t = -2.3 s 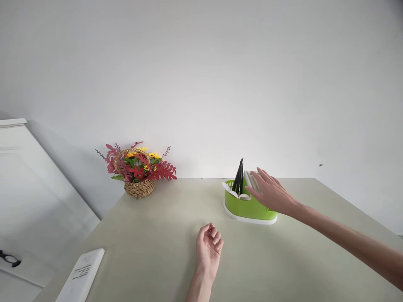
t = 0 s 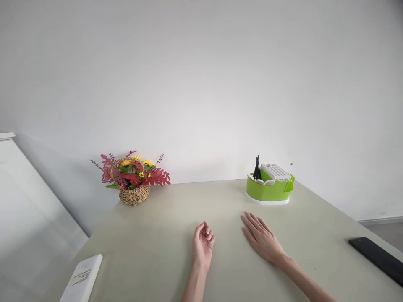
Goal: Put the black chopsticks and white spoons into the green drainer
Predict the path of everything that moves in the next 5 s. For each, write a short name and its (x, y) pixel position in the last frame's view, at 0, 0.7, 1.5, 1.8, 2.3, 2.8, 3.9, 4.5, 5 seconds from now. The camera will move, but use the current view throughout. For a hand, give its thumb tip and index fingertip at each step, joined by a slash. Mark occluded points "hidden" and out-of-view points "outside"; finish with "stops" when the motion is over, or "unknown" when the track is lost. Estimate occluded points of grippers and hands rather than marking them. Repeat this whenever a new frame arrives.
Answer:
green cutlery drainer: (269, 187) (269, 187) (269, 187) (269, 187) (269, 187) (269, 187) (262, 188) (233, 200) (230, 202)
bunch of black chopsticks: (258, 169) (258, 169) (258, 169) (258, 169) (258, 169) (258, 169) (252, 170) (223, 182) (221, 185)
bunch of white spoons: (261, 181) (261, 181) (261, 181) (261, 181) (261, 181) (261, 181) (252, 181) (218, 195) (214, 199)
left hand: (206, 225)/(205, 226) (203, 224)/(202, 225) (207, 222)/(207, 224) (208, 222)/(208, 224) (209, 222)/(209, 223) (211, 221)/(211, 223) (213, 226)/(212, 227) (218, 226)/(218, 231) (241, 219)/(240, 231)
right hand: (244, 230)/(242, 216) (247, 227)/(244, 216) (249, 226)/(245, 215) (249, 226)/(245, 214) (251, 225)/(247, 215) (252, 225)/(246, 215) (278, 208)/(277, 190) (251, 226)/(247, 205) (252, 228)/(247, 209)

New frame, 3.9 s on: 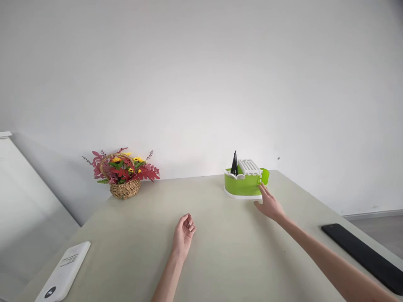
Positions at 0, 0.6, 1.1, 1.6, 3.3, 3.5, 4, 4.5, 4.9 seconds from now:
green cutlery drainer: (245, 182) (216, 194) stops
bunch of black chopsticks: (234, 165) (203, 176) (200, 178) hidden hidden (127, 252) (128, 261) (133, 250) (136, 239)
bunch of white spoons: (234, 175) (199, 189) (194, 192) stops
left hand: (189, 216)/(189, 217) (194, 215)/(195, 220) (210, 207)/(208, 218) unknown
right hand: (257, 200)/(257, 184) (228, 216)/(226, 197) (227, 218)/(224, 200) (247, 209)/(244, 203) (246, 216)/(243, 217) stops

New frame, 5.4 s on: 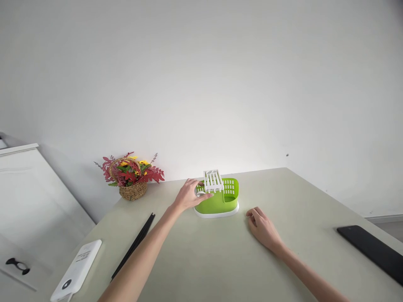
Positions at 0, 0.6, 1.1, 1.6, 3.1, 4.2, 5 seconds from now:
bunch of white spoons: (200, 192) (201, 192) (200, 192) (201, 190) (191, 167) (157, 239) (160, 252)
left hand: (210, 195)/(206, 188) (211, 197)/(205, 185) (210, 195)/(203, 192) (208, 192)/(203, 194) (184, 142)/(185, 159) (173, 208)/(161, 223) (177, 216)/(169, 229)

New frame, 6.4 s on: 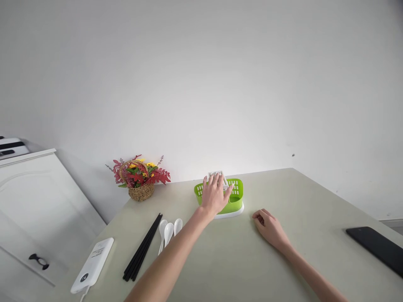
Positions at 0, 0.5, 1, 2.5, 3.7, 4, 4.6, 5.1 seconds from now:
green cutlery drainer: (220, 197) (188, 190) (172, 193) stops
bunch of black chopsticks: (143, 247) (143, 247) (143, 247) (143, 247) (146, 244) (145, 242) (177, 229) (208, 235)
left hand: (233, 186)/(227, 176) (187, 180)/(186, 173) (169, 183)/(170, 178) (157, 271)/(158, 284) (137, 258)/(141, 251) (138, 257)/(141, 247) (174, 236)/(174, 241) (206, 243)/(204, 240)
right hand: (257, 219)/(254, 220) (257, 219)/(255, 220) (257, 219)/(255, 221) (261, 226)/(260, 226) (261, 227)/(260, 227) (261, 226)/(259, 227) stops

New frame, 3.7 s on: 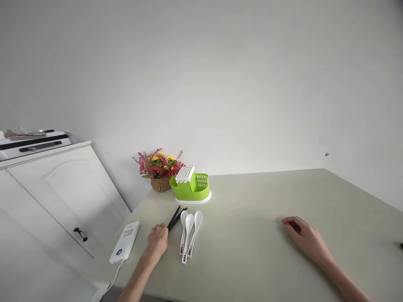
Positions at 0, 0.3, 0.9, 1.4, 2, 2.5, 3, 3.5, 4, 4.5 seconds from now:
bunch of black chopsticks: (168, 228) (167, 226) (198, 218) (229, 226) (232, 228) (232, 237) stops
bunch of white spoons: (190, 232) (190, 232) (190, 232) (190, 232) (190, 232) (196, 222) (195, 222) (204, 218) (272, 232) (275, 235)
left hand: (161, 239)/(164, 234) (162, 238)/(164, 230) (196, 224)/(196, 228) (227, 233)/(224, 231) (227, 238)/(225, 235) (200, 228)/(187, 221) (192, 228)/(186, 230) (200, 226)/(201, 225) (266, 247)/(269, 240) (270, 249)/(270, 236)

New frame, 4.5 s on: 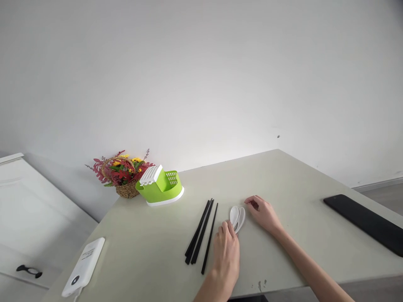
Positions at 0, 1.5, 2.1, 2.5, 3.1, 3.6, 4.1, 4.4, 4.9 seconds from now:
green cutlery drainer: (161, 187) (181, 182) (216, 178) stops
bunch of white spoons: (236, 222) (237, 232) stops
pair of black chopsticks: hidden hidden hidden hidden (198, 229) (193, 232) (183, 226) (182, 216) (174, 216)
left hand: (235, 235)/(234, 223) (180, 171)/(178, 167) (225, 171)/(218, 162) (199, 207)/(197, 206) (193, 236)/(191, 245) (187, 237)/(186, 244) (181, 240)/(180, 244) (180, 227)/(182, 231) (176, 230)/(180, 225)
right hand: (249, 204)/(246, 205) (250, 202)/(246, 203) (250, 203)/(246, 203) (250, 203)/(246, 203) (249, 204)/(246, 205) (250, 205)/(247, 205) (250, 205)/(247, 204) (249, 205)/(247, 205) (215, 204)/(213, 203)

